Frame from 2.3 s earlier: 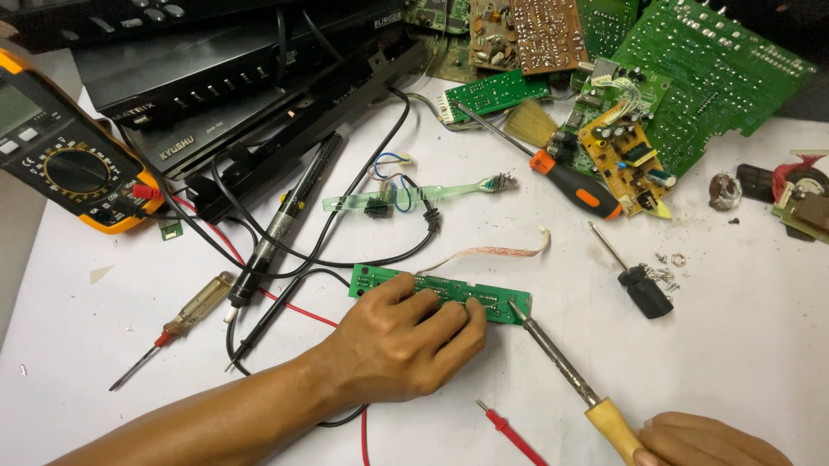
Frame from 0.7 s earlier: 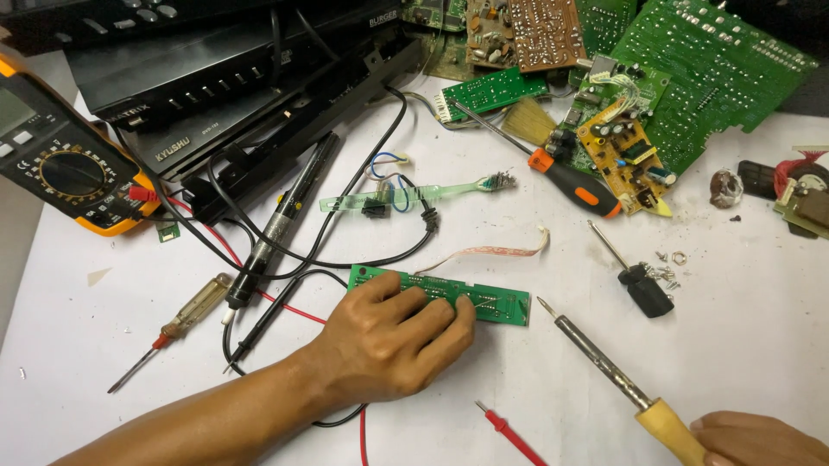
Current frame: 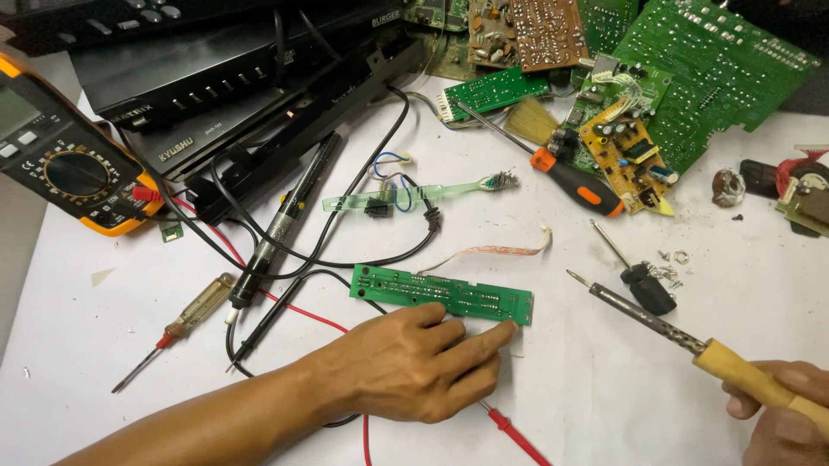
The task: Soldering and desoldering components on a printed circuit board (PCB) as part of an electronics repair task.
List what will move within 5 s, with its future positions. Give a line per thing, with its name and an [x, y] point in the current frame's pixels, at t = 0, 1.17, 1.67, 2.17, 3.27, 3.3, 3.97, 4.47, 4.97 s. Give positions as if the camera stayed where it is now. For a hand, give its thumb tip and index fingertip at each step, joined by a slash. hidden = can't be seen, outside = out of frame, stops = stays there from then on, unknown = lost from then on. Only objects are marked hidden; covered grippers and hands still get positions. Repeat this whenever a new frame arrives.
long narrow green circuit board with ribbon cable: [442, 295] [430, 293] [420, 291] [425, 295] [425, 295] [425, 295] [442, 297] [435, 294] [447, 305]
soldering iron with wooden handle: [702, 351] hidden hidden outside outside outside outside stops
blue spool of solder wire: hidden hidden hidden hidden [455, 350] [454, 349] [432, 364] stops
left hand: [489, 364]/[465, 367] [482, 357]/[472, 361] [478, 342]/[471, 345] [479, 367]/[475, 363] [492, 389]/[475, 381] [492, 393]/[476, 382] [446, 328]/[457, 272] [418, 314]/[424, 274] [430, 326]/[430, 281]

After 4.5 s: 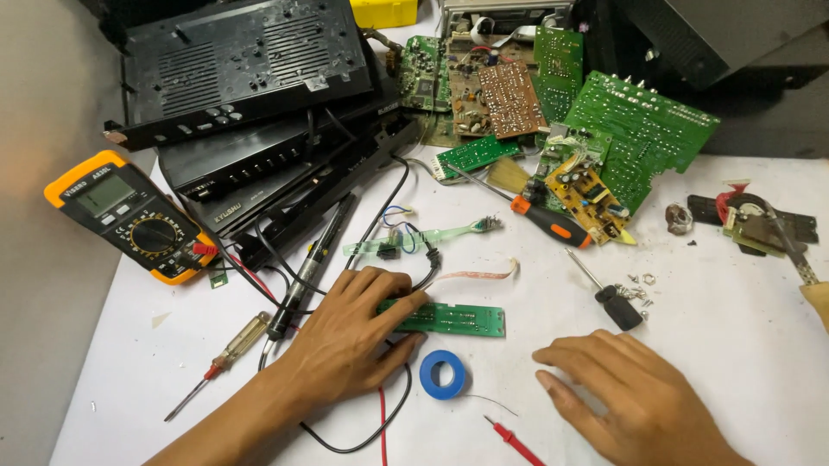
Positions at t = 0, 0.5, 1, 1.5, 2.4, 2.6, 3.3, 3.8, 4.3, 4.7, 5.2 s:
long narrow green circuit board with ribbon cable: [438, 318] [448, 327] [448, 331] [412, 326] hidden hidden [446, 336] [441, 332] stops
screwdriver with clear handle and red collar: [220, 364] [220, 364] [220, 364] [186, 346] [517, 362] [510, 360] [597, 317] [587, 330] [605, 327] [600, 339] [589, 346]
left hand: [424, 336]/[427, 301] [434, 344]/[432, 306] [406, 334]/[421, 294] [201, 347]/[177, 348] [547, 355]/[518, 337] [537, 352]/[507, 336] [413, 355]/[417, 314] [413, 350]/[414, 319] stops
right hand: [545, 375]/[544, 355] [535, 287]/[533, 262] [543, 239]/[544, 214] [561, 297]/[557, 267] [513, 389]/[492, 377] [507, 386]/[491, 370] [556, 326]/[572, 314] [542, 330]/[564, 326] [559, 325]/[580, 325] [554, 335]/[563, 331] [539, 341]/[549, 341]

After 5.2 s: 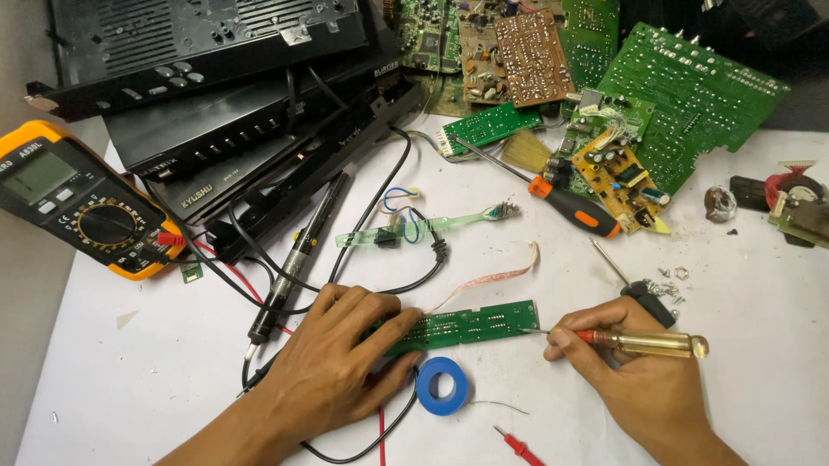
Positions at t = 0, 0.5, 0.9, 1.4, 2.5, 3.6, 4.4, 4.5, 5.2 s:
screwdriver with clear handle and red collar: [611, 339] [596, 339] [587, 362] [576, 371] [575, 385] [578, 385] [592, 347] [581, 356] [570, 368]
right hand: [557, 333]/[567, 332] [542, 327]/[554, 328] [534, 343]/[548, 341] [527, 350]/[540, 344] [527, 361]/[544, 354] [527, 360]/[542, 350] [535, 325]/[545, 323] [527, 330]/[534, 330] [522, 338]/[526, 338]

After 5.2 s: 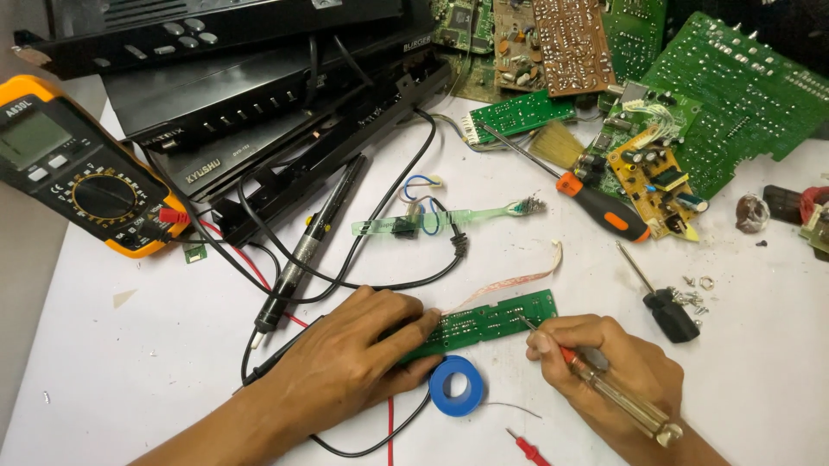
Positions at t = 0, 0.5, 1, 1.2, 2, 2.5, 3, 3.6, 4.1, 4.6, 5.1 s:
screwdriver with clear handle and red collar: [593, 375] [590, 374] [589, 371] [591, 374] [590, 371] [590, 372] [588, 370] [589, 372] [609, 366] [596, 365] [597, 368]
right hand: [544, 342]/[547, 341] [540, 344]/[547, 333] [539, 338]/[548, 328] [540, 342]/[550, 330] [541, 338]/[551, 330] [540, 335]/[546, 332] [538, 338]/[544, 327] [537, 340]/[542, 333] [557, 329]/[561, 330] [546, 335]/[553, 329] [545, 334]/[550, 329]

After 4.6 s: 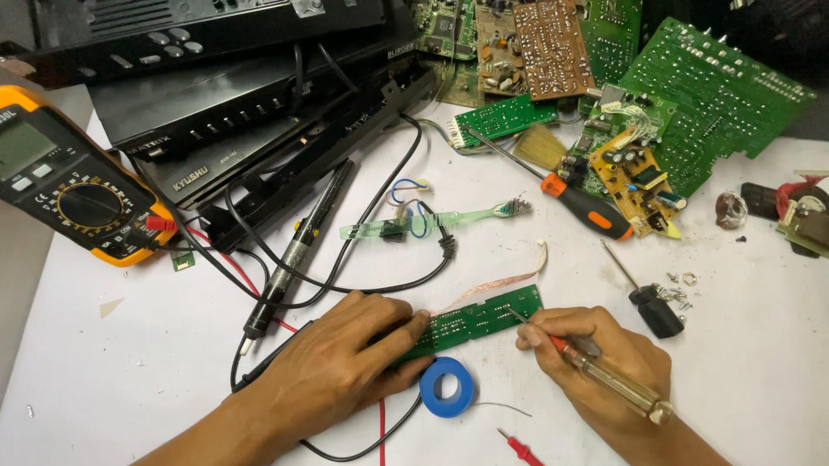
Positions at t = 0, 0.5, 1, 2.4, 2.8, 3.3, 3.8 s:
screwdriver with clear handle and red collar: [583, 362] [583, 365] [592, 361] [590, 360] [587, 361] [638, 343] [607, 352]
right hand: [533, 334]/[540, 328] [532, 334]/[538, 328] [541, 330]/[547, 328] [540, 327]/[544, 326] [540, 328]/[543, 329] [581, 313]/[590, 315] [552, 324]/[561, 321]

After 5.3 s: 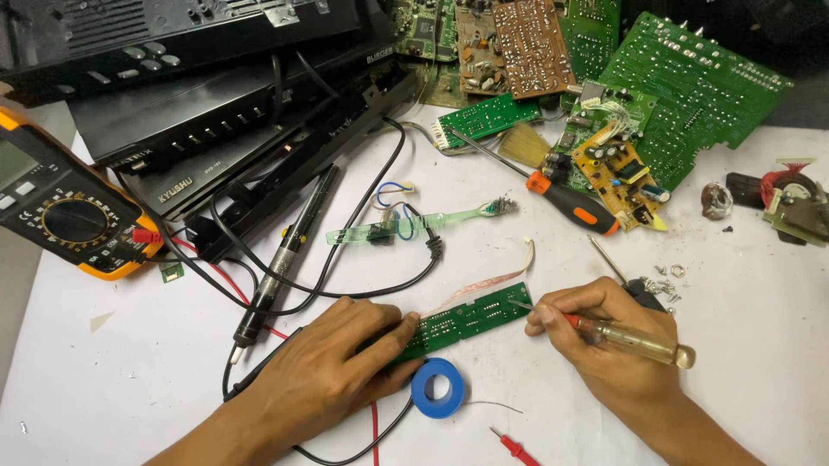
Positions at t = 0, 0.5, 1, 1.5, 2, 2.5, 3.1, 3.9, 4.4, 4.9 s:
long narrow green circuit board with ribbon cable: [446, 326] [446, 321] [451, 317] [453, 319] [454, 318] [468, 314] [478, 313] stops
screwdriver with clear handle and red collar: [598, 330] [619, 326] [564, 359] [571, 358] [557, 349] [566, 351] [559, 357] [537, 329] [535, 328] [529, 330]
left hand: [422, 363]/[416, 322] [420, 355]/[418, 309] [416, 356]/[413, 308] [413, 355]/[417, 310] [411, 355]/[403, 313] [403, 353]/[405, 315] [406, 352]/[402, 308] [408, 346]/[404, 307] stops
right hand: [543, 312]/[549, 312] [566, 305]/[578, 300] [531, 360]/[531, 335] [533, 372]/[545, 337] [543, 357]/[539, 328] [562, 367]/[558, 323] [537, 364]/[546, 335] [520, 327]/[518, 314] [516, 329]/[517, 312] [513, 333]/[511, 314]

